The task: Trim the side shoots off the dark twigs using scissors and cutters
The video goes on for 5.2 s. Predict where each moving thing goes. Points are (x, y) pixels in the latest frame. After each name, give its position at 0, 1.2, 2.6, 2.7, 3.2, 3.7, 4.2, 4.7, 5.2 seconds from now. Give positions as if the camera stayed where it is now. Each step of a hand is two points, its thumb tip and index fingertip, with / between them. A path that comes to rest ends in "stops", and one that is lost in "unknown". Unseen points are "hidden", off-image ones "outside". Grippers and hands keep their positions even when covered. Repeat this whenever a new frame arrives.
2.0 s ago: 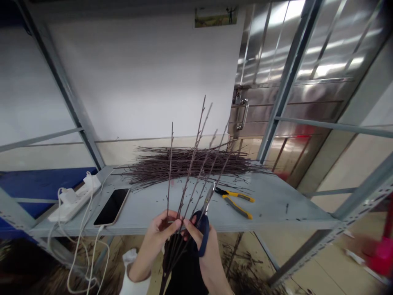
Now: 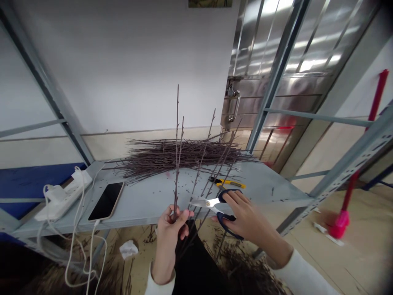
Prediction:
dark branched twig: (192, 193) (192, 185) (184, 187) (185, 187) (189, 188) (192, 187) (189, 188) stops
dark blue-handled scissors: (219, 206) (247, 195) (237, 185) (237, 185) (237, 187) (236, 186) (245, 180) (251, 195) (219, 208)
left hand: (190, 208)/(177, 216) (187, 212)/(175, 222) (185, 213)/(172, 225) (185, 213)/(172, 225) (186, 214)/(175, 226) (191, 217)/(178, 229) (185, 215)/(175, 227) (183, 211)/(173, 222) (189, 205)/(178, 216)
right hand: (216, 213)/(221, 205) (237, 196)/(248, 195) (229, 191)/(242, 183) (230, 190)/(242, 182) (232, 192)/(243, 185) (233, 187)/(240, 183) (237, 181)/(253, 188) (238, 196)/(243, 201) (200, 208)/(206, 210)

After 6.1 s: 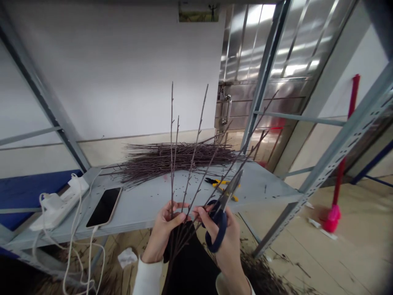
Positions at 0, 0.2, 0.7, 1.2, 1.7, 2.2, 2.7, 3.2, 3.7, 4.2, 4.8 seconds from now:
dark branched twig: (192, 190) (189, 191) (189, 187) (188, 187) (182, 183) (184, 184) (183, 185) (183, 187) (183, 187) (192, 187) (190, 191)
dark blue-handled scissors: (221, 209) (223, 208) (219, 194) (225, 205) (224, 209) (204, 211) (198, 216) (201, 212) stops
left hand: (187, 214)/(176, 214) (184, 221)/(178, 214) (188, 213)/(182, 208) (185, 206)/(180, 203) (179, 201)/(176, 195) (180, 201)/(175, 197) (180, 201)/(172, 200) (177, 201)/(170, 201) (177, 202)/(171, 201) (187, 205)/(179, 203) (186, 217)/(185, 219)
right hand: (200, 209)/(206, 211) (202, 207)/(208, 209) (204, 192)/(211, 198) (217, 202)/(221, 210) (220, 211)/(213, 204) (200, 216)/(205, 211) (195, 223)/(201, 214) (200, 217)/(204, 211) (200, 217)/(206, 210) (187, 208)/(196, 208) (191, 208)/(198, 208)

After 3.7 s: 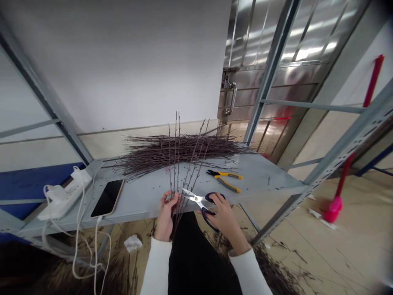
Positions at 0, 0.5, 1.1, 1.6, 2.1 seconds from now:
dark branched twig: (184, 179) (193, 179) (192, 183) (187, 183) (191, 180)
left hand: (178, 194)/(172, 193) (188, 197)/(180, 194) (187, 208)/(186, 210) (184, 205)/(181, 206) (188, 204)/(186, 204)
right hand: (202, 208)/(207, 201) (188, 200)/(197, 199) (193, 200)/(199, 199) (194, 200)/(200, 199) (204, 205)/(209, 204)

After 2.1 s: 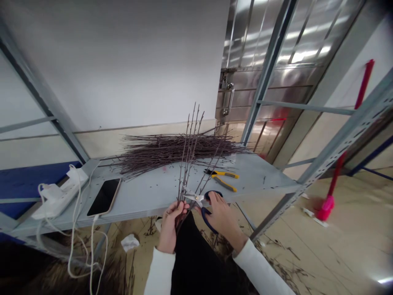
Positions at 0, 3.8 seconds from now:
dark branched twig: (189, 179) (160, 179)
dark blue-handled scissors: (203, 204) (245, 178)
left hand: (185, 203)/(183, 202) (157, 211)/(154, 217)
right hand: (201, 203)/(206, 203) (176, 240)/(173, 242)

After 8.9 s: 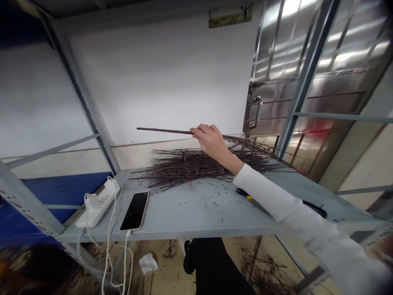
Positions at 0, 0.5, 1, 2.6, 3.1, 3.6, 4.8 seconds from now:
dark branched twig: (230, 139) (273, 177) (265, 216) (234, 181) (215, 169) (219, 183) (203, 180)
right hand: (197, 133)/(190, 132) (229, 190)/(211, 189) (227, 262)/(219, 265) (234, 226)/(226, 230) (223, 231)/(224, 239) (230, 234)/(225, 216) (223, 236)/(216, 237)

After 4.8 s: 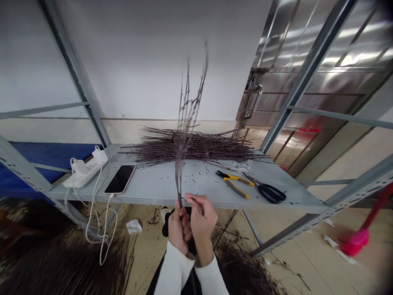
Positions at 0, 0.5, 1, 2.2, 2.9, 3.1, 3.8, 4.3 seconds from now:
dark branched twig: (182, 156) (175, 166) (210, 170) (216, 175) (207, 161) (201, 166) (225, 186) (218, 191)
left hand: (180, 198)/(182, 217) (180, 201)/(182, 214) (190, 209)/(189, 219) (194, 210)/(192, 224) (194, 208)/(193, 220) (188, 204)/(186, 217) (187, 227)/(177, 237) (172, 235)/(167, 239)
right hand: (190, 201)/(184, 201) (199, 193)/(198, 197) (215, 191)/(213, 196) (207, 202)/(205, 207) (200, 201)/(195, 209) (217, 200)/(210, 205) (239, 203)/(232, 201) (201, 198)/(206, 200)

